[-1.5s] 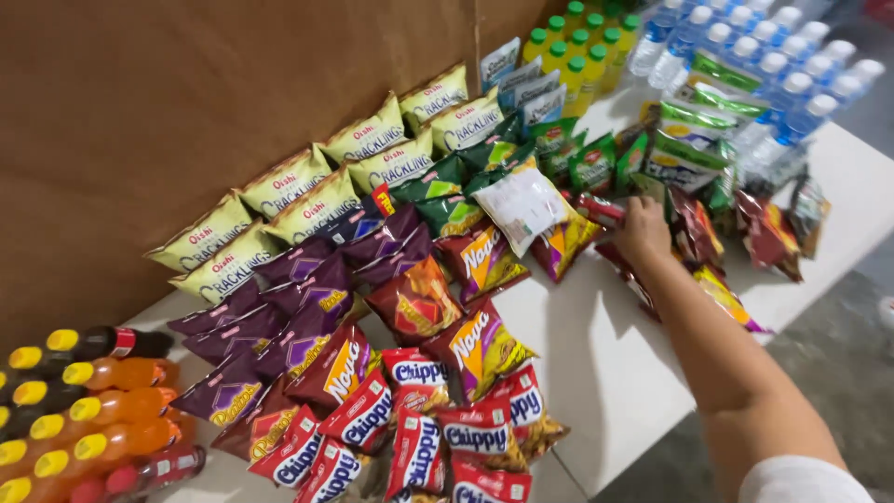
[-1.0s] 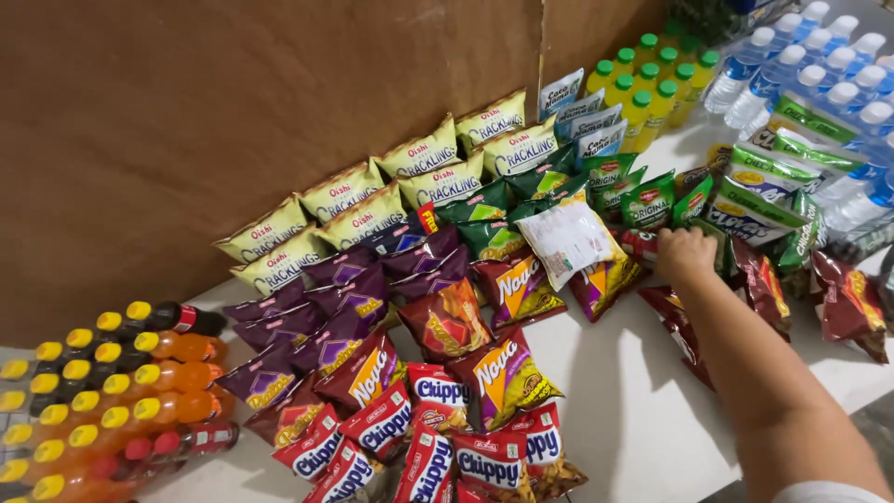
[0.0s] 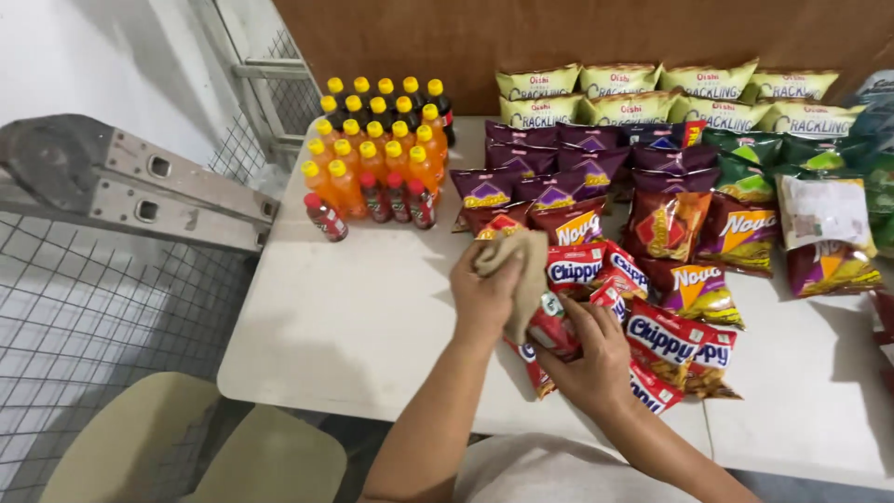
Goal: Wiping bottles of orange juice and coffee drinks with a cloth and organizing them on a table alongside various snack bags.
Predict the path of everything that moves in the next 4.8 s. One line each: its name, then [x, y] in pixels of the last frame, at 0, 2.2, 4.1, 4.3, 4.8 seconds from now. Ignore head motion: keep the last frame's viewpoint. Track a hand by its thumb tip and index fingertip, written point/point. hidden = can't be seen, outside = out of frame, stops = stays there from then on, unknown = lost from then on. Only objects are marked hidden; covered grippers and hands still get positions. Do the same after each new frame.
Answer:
beige cloth: [520, 272] [486, 337] [522, 346] [560, 368] [668, 379]
red-capped coffee bottle: [550, 321] [530, 358] [388, 208] stops
red Chippy bag: [523, 292] [523, 292] [523, 292] [552, 307] [627, 305]
red Chippy bag: [602, 319] [602, 319] [602, 319] [634, 343] [734, 335]
red Chippy bag: [607, 341] [607, 341] [607, 341] [632, 372] [741, 372]
red Chippy bag: [666, 343] [666, 343] [666, 343] [696, 367] [798, 374]
red Chippy bag: [650, 391] [650, 391] [650, 391] [663, 427] [759, 420]
red Chippy bag: [710, 359] [710, 359] [710, 359] [746, 380] [821, 351]
red Chippy bag: [624, 272] [624, 272] [624, 272] [624, 272] [698, 290]
maroon and yellow Nova bag: [694, 291] [694, 291] [694, 291] [694, 291] [791, 310]
left hand: [524, 259]/[506, 238] [488, 337]/[481, 308] [533, 361]/[532, 321] [572, 378]/[556, 337] [686, 387]/[662, 339]
right hand: [542, 348]/[563, 295] [530, 376]/[532, 341] [708, 425]/[763, 369] [687, 450]/[743, 383] [806, 421]/[850, 375]

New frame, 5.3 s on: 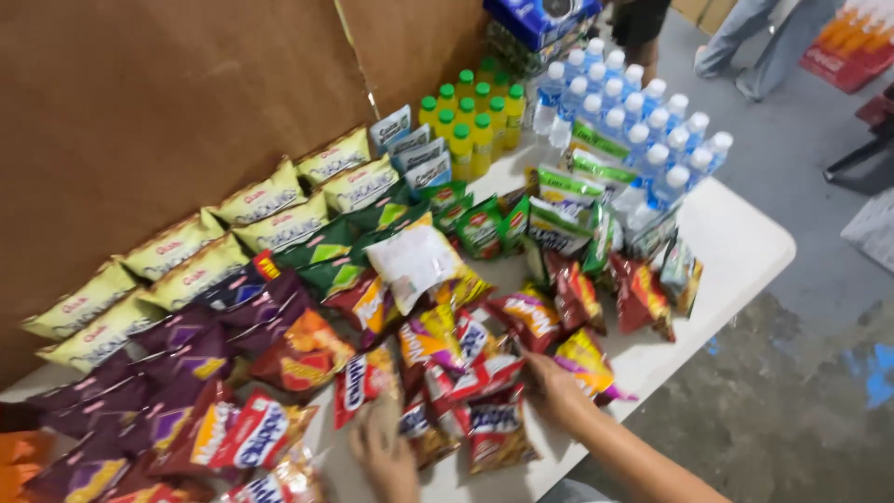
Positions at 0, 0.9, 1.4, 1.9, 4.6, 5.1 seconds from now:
beige cloth: [383, 419] [383, 431] [383, 431] [379, 428] hidden [298, 489]
pair of green-capped juice bottles: [471, 147] [471, 147] [491, 150] [508, 163] hidden [329, 411]
pair of green-capped juice bottles: [503, 119] [503, 119] [503, 119] hidden [515, 132] [473, 215]
left hand: [399, 442]/[377, 414] [404, 446]/[366, 436] stops
right hand: [531, 397]/[519, 357] [492, 143]/[497, 114] [470, 152]/[488, 138] [497, 171]/[513, 156] [498, 125]/[519, 114] [511, 220]/[515, 218]

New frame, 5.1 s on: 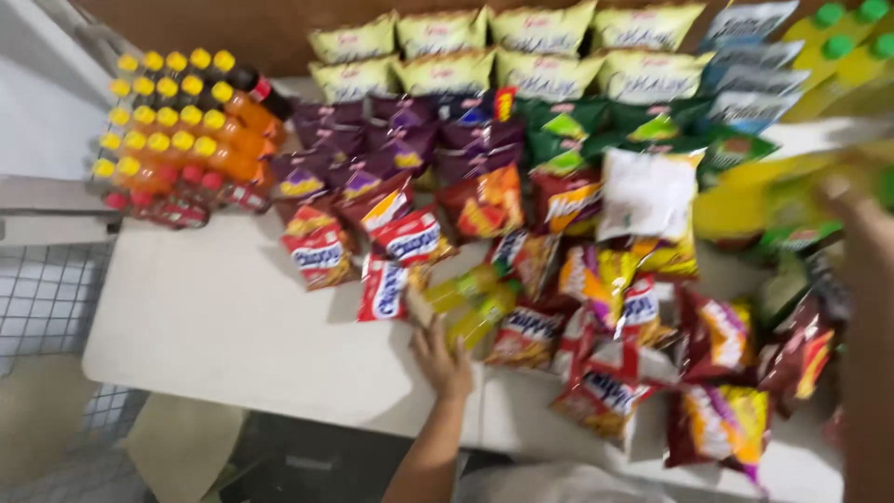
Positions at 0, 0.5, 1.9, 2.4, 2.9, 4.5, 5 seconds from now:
beige cloth: [422, 310] [419, 334] hidden [423, 296] [429, 297] hidden hidden
pair of green-capped juice bottles: [761, 198] [460, 343] [479, 298] stops
pair of green-capped juice bottles: [841, 67] [841, 67] [856, 61] [871, 108] [741, 266] [556, 256] [556, 256]
left hand: [460, 341]/[437, 318] [448, 363]/[426, 328] unknown
right hand: [813, 240]/[817, 238] [474, 318]/[487, 312] [828, 51]/[879, 31] [861, 75]/outside [792, 263]/[818, 242] outside outside

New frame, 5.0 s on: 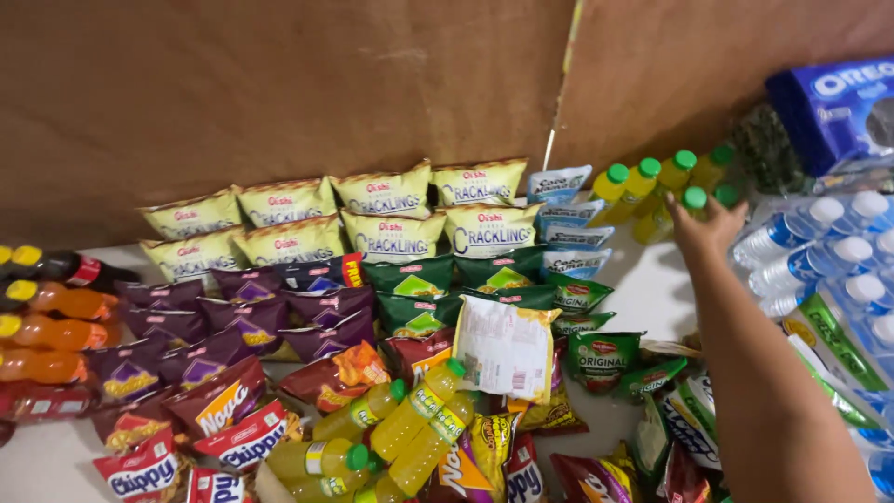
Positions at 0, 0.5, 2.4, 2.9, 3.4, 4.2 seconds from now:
beige cloth: hidden [301, 501] hidden hidden outside outside
pair of green-capped juice bottles: [682, 214] [718, 292] [276, 424] stops
pair of green-capped juice bottles: [691, 170] [691, 170] [691, 170] [685, 183] [685, 252] [246, 444]
right hand: [670, 198]/[703, 200] [700, 277]/[746, 278] [679, 176]/[717, 157] [665, 176]/[691, 175] [696, 228]/[755, 222] [268, 419]/[273, 399]

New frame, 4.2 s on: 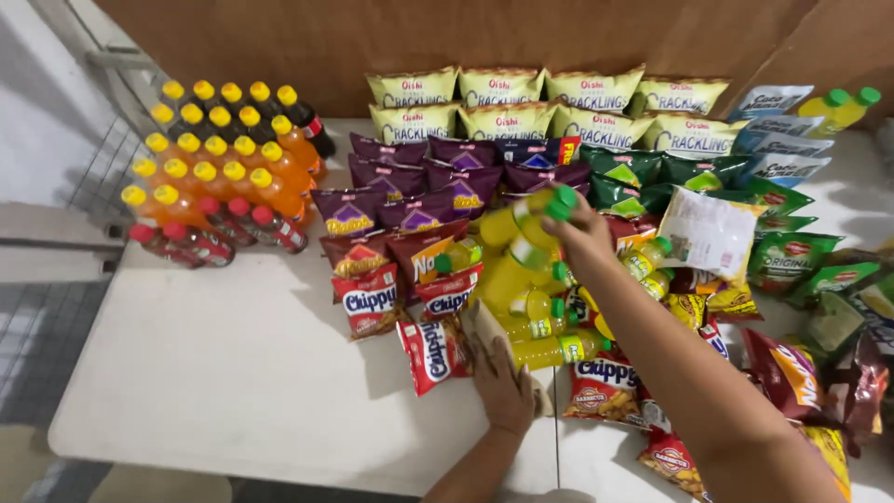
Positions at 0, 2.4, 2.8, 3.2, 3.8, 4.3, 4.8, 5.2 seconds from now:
beige cloth: [492, 335] [483, 350] [414, 417] [417, 376] [415, 414] [505, 424] [557, 428] [555, 427]
pair of green-capped juice bottles: [520, 245] [487, 255] stops
green-capped juice bottle: [820, 109] [778, 313] [584, 421] [566, 414] [564, 414] [558, 408] [576, 391] [568, 420]
green-capped juice bottle: [849, 110] [784, 371] [548, 446] [534, 433] stops
left hand: [526, 367]/[499, 338] [511, 374]/[488, 348] [426, 425]/[408, 401] [439, 385]/[410, 359] [415, 417]/[393, 377] [505, 457]/[495, 398] [569, 438]/[557, 384] [554, 437]/[548, 386]
right hand: [547, 223]/[540, 214] [823, 412]/[836, 388] [553, 449]/[572, 423] [522, 439]/[541, 415] [506, 472]/[538, 405] [557, 459]/[538, 432] [579, 442]/[553, 442] [577, 446]/[575, 457]

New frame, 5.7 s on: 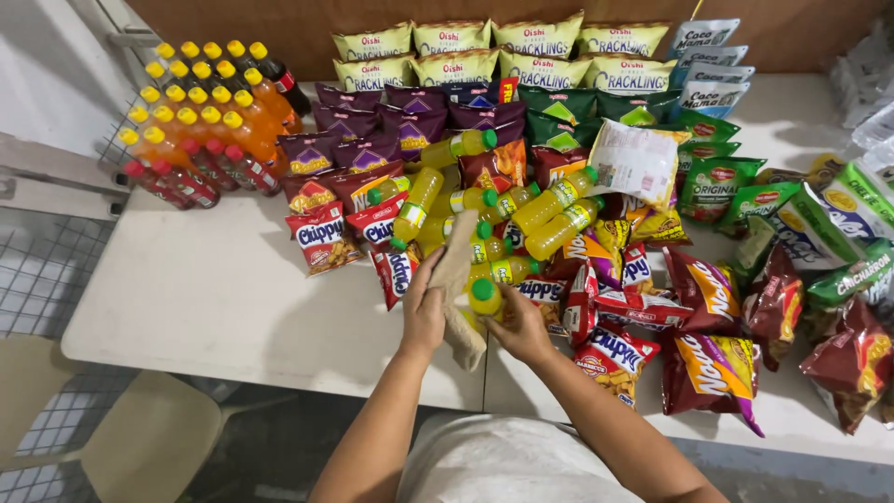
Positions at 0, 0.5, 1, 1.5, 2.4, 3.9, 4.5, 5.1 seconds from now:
beige cloth: [458, 286] [524, 306] [572, 305] [503, 363] [154, 289] [216, 265] [435, 326] [395, 289]
green-capped juice bottle: [485, 299] [544, 318] [607, 261] [513, 293] [120, 274] [177, 171] stops
left hand: [443, 291]/[444, 247] [554, 275]/[531, 269] [575, 339]/[561, 273] [489, 297]/[512, 303] [140, 279]/[142, 276] [204, 268]/[207, 256] [433, 332]/[433, 278] [379, 277]/[383, 258]
right hand: [482, 321]/[495, 287] [510, 329]/[541, 300] [595, 305]/[606, 269] [531, 323]/[560, 277] [227, 311]/[219, 281] [356, 321]/[363, 293] [433, 336]/[446, 316] [423, 327]/[435, 300]

